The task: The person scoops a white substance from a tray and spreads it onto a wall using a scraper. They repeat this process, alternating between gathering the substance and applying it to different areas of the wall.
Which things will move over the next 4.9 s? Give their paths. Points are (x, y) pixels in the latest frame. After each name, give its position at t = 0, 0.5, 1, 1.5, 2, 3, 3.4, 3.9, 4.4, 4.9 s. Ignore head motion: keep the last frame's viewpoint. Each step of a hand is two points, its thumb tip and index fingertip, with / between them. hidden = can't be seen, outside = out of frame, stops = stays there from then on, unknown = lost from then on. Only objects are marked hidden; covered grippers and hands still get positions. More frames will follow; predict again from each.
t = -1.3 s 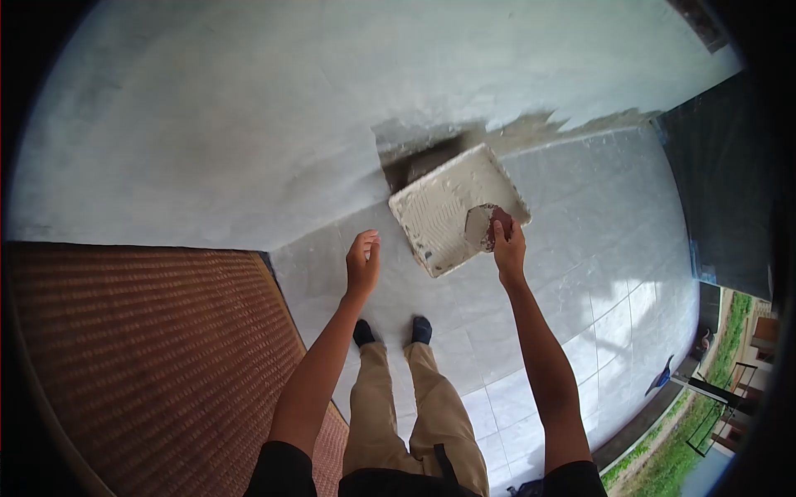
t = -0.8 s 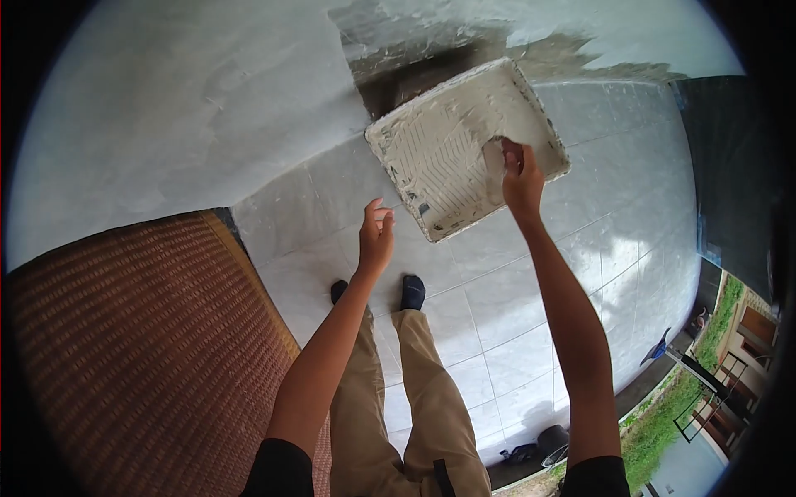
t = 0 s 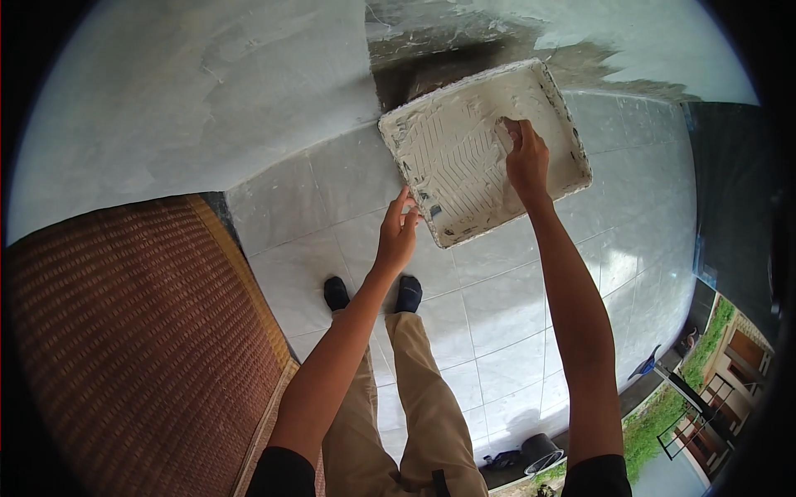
small scraper with reddish grip: (507, 134) (462, 177) (440, 204) (442, 199) (461, 200) hidden hidden hidden hidden hidden
right hand: (517, 134)/(513, 126) (471, 187)/(463, 173) (455, 200)/(451, 189) (454, 189)/(456, 179) (471, 186)/(463, 180) unknown

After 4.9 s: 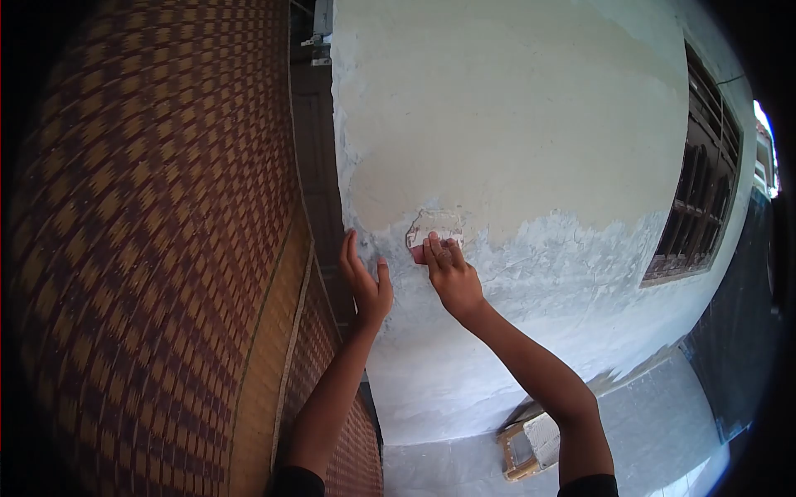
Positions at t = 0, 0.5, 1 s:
small scraper with reddish grip: (430, 242) (430, 258) (436, 275)
right hand: (438, 266)/(430, 243) (440, 275)/(427, 256) (440, 292)/(436, 276)

